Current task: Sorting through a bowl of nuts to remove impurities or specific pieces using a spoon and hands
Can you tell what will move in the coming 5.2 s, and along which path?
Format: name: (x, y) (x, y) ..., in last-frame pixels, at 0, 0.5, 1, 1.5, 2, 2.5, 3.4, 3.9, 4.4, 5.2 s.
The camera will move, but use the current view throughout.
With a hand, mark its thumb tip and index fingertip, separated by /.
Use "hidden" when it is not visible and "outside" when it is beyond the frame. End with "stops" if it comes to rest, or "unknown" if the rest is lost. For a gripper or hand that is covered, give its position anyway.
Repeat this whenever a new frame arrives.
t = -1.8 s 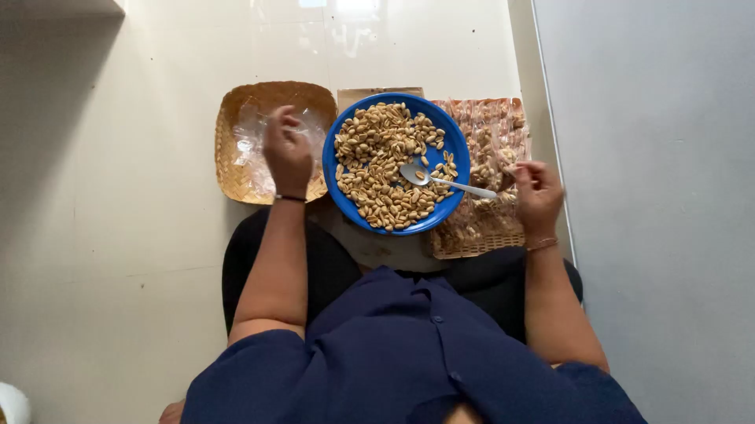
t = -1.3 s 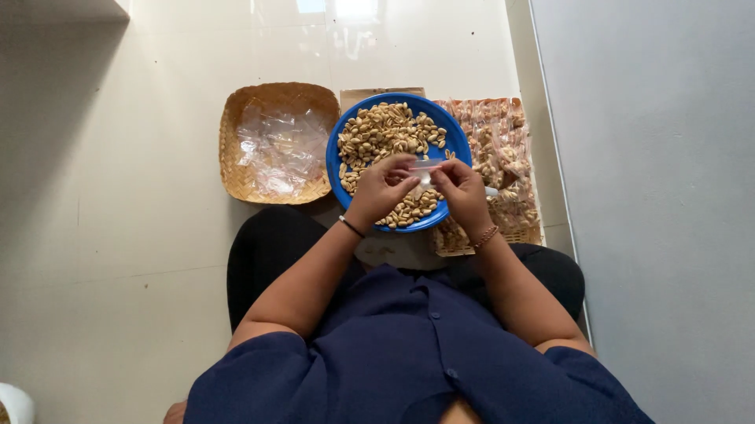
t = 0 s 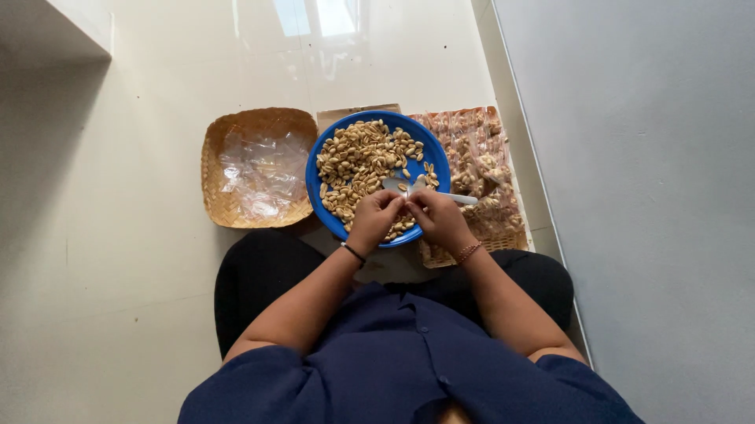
metal spoon: (427, 192) (427, 192) (427, 192) (427, 192) (427, 192) (426, 180) (423, 190) (462, 141) (415, 143) (408, 159)
small clear plastic bag: (409, 192) (402, 208) (403, 214) (400, 216) (372, 195) (355, 183) (367, 172) (363, 151) (386, 166) (389, 167)
left hand: (404, 198)/(407, 200) (399, 206)/(398, 207) (406, 223)/(409, 200) (404, 217)/(408, 201) (386, 192)/(375, 186) (367, 179)/(358, 181) (382, 164)/(368, 170) (387, 148)/(363, 153) (391, 160)/(384, 162) (405, 165)/(388, 156)
right hand: (406, 205)/(407, 203) (406, 206)/(405, 205) (403, 219)/(400, 214) (404, 219)/(399, 216) (460, 200)/(474, 190) (463, 175)/(463, 170) (444, 177)/(431, 184) (507, 127)/(487, 134) (428, 127)/(425, 135) (419, 149)/(412, 152)

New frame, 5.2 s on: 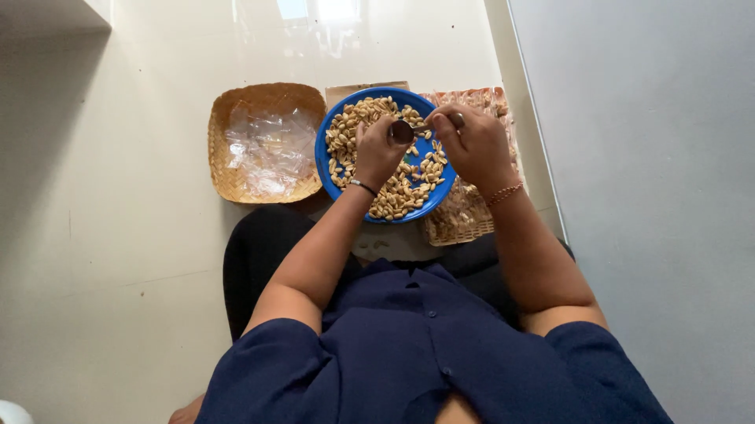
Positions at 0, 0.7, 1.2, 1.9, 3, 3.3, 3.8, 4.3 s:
metal spoon: (423, 127) (445, 141) (442, 152) (420, 157) (419, 153) (452, 144) (437, 163) (475, 120)
small clear plastic bag: (399, 141) (362, 152) (370, 155) (394, 168) (392, 162) (378, 159) (387, 152) (379, 134)
left hand: (415, 139)/(398, 130) (373, 144)/(363, 149) (383, 149)/(371, 154) (397, 168)/(389, 164) (393, 158)/(390, 151) (385, 149)/(374, 150) (403, 152)/(384, 138) (396, 132)/(382, 121)
right hand: (437, 115)/(428, 119) (468, 130)/(457, 136) (469, 134)/(456, 142) (439, 147)/(430, 153) (436, 148)/(426, 150) (477, 129)/(464, 140) (461, 148)/(449, 155) (519, 101)/(499, 109)

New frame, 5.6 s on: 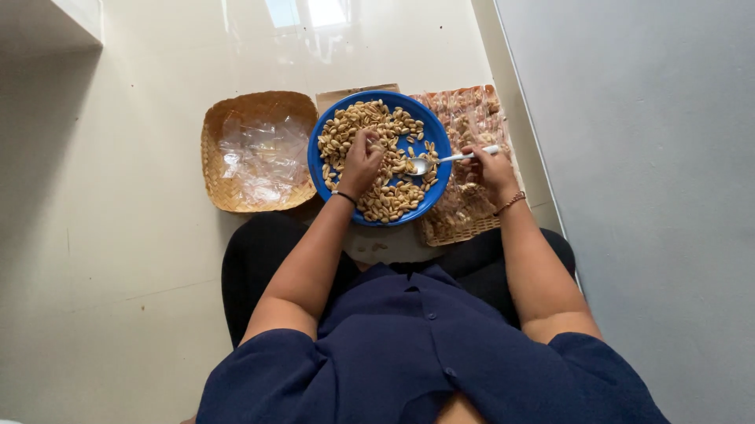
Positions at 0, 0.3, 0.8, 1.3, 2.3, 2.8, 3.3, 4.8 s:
small clear plastic bag: (374, 148) (374, 152) (391, 173) (394, 175) (394, 177) (394, 175) (400, 148) (417, 173)
left hand: (380, 153)/(377, 140) (380, 154)/(380, 145) (387, 164)/(389, 160) (392, 171)/(391, 166) (395, 176)/(395, 168) (396, 177)/(392, 162) (413, 155)/(405, 139) (423, 175)/(429, 158)
right hand: (473, 146)/(464, 148) (467, 155)/(469, 157) (390, 168)/(394, 153) (394, 172)/(396, 163) (394, 175)/(396, 166) (395, 178)/(397, 176) (410, 137)/(410, 142) (420, 169)/(419, 165)

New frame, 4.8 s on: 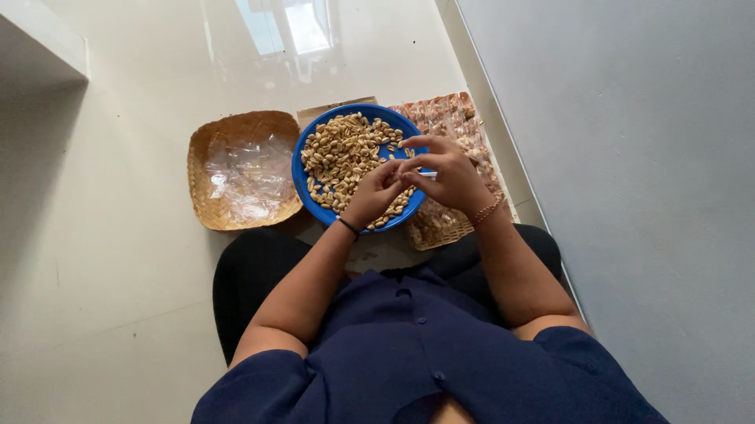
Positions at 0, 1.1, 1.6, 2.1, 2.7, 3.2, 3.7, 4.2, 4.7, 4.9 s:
small clear plastic bag: (401, 179) (398, 185) (395, 193) (402, 196) (474, 152) (477, 155) (475, 155) (470, 151) stops
small clear plastic bag: hidden hidden hidden hidden hidden (259, 169) (254, 161) (359, 136) (386, 155) (394, 161)
left hand: (408, 181)/(411, 165) (407, 197)/(410, 175) (405, 187)/(411, 177) (412, 199)/(413, 189) (300, 145)/(295, 138) (272, 176)/(259, 166) (260, 167)/(260, 165) (345, 144)/(350, 130) (372, 161)/(372, 160) (388, 167)/(383, 167)
right hand: (402, 174)/(401, 171) (409, 187)/(408, 183) (399, 196)/(396, 186) (408, 198)/(410, 194) (484, 146)/(486, 154) (486, 156)/(487, 157) (488, 155)/(488, 156) (410, 154)/(396, 150) (406, 154)/(417, 144) (380, 182)/(391, 170)

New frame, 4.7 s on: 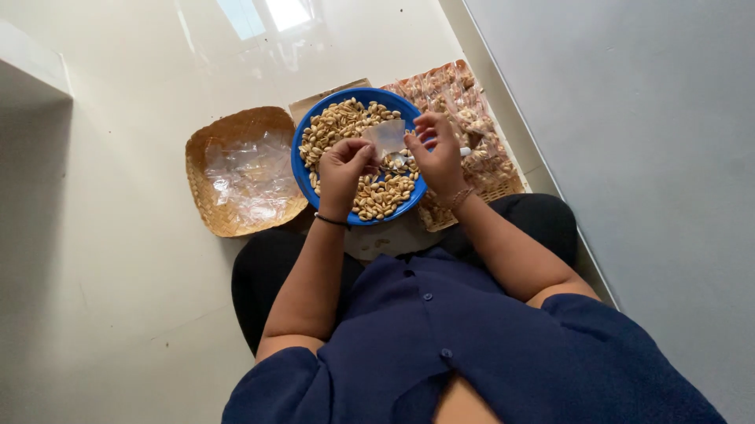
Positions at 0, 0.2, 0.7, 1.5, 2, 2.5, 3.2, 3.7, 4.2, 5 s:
metal spoon: (423, 157) (423, 157) (423, 157) (423, 157) (423, 157) (426, 158) (397, 145) (412, 125) (387, 134) (425, 144)
small clear plastic bag: (385, 138) (394, 144) (393, 160) (393, 175) (385, 174) (306, 155) (338, 154) (355, 157) (367, 156) (365, 157)
left hand: (371, 147)/(371, 145) (388, 150)/(384, 152) (397, 163)/(395, 165) (395, 187)/(397, 152) (391, 173)/(390, 164) (317, 146)/(309, 146) (350, 149)/(344, 150) (362, 157)/(356, 156) (373, 156)/(363, 152) (374, 156)/(364, 154)
right hand: (406, 135)/(416, 123) (382, 168)/(391, 154) (395, 166)/(398, 159) (394, 174)/(387, 171) (395, 176)/(385, 167) (444, 163)/(444, 152) (418, 130)/(412, 132) (442, 100)/(435, 107) (402, 122)/(400, 123) (442, 122)/(438, 128)

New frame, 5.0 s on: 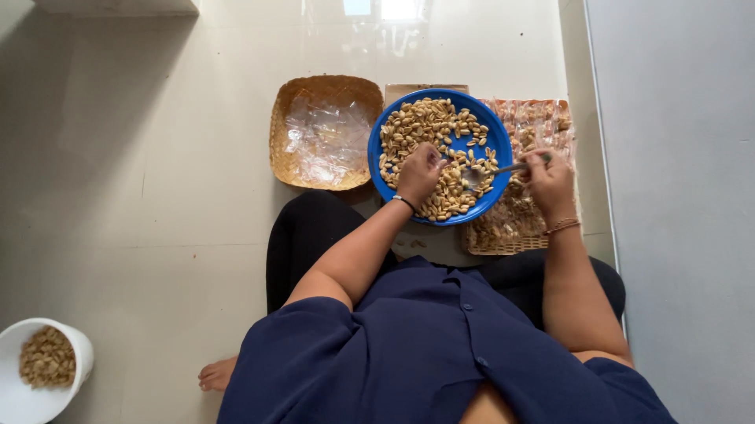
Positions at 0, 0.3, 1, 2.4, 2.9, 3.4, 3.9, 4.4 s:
metal spoon: (503, 170) (489, 170) (485, 160) (492, 179) (511, 156) (495, 155) (485, 159) (495, 182)
small clear plastic bag: (439, 161) (439, 155) (456, 166) (441, 154) (454, 162) (451, 164) (449, 171) (442, 154)
left hand: (447, 163)/(439, 158) (451, 156)/(441, 152) (456, 171)/(452, 162) (452, 155)/(441, 152) (460, 167)/(449, 161) (451, 171)/(447, 160) (448, 170)/(450, 157) (441, 160)/(448, 144)
right hand: (529, 155)/(522, 160) (521, 159)/(511, 162) (510, 152)/(504, 153) (518, 168)/(511, 170) (549, 140)/(541, 144) (521, 152)/(512, 154) (510, 157)/(502, 158) (524, 174)/(519, 174)

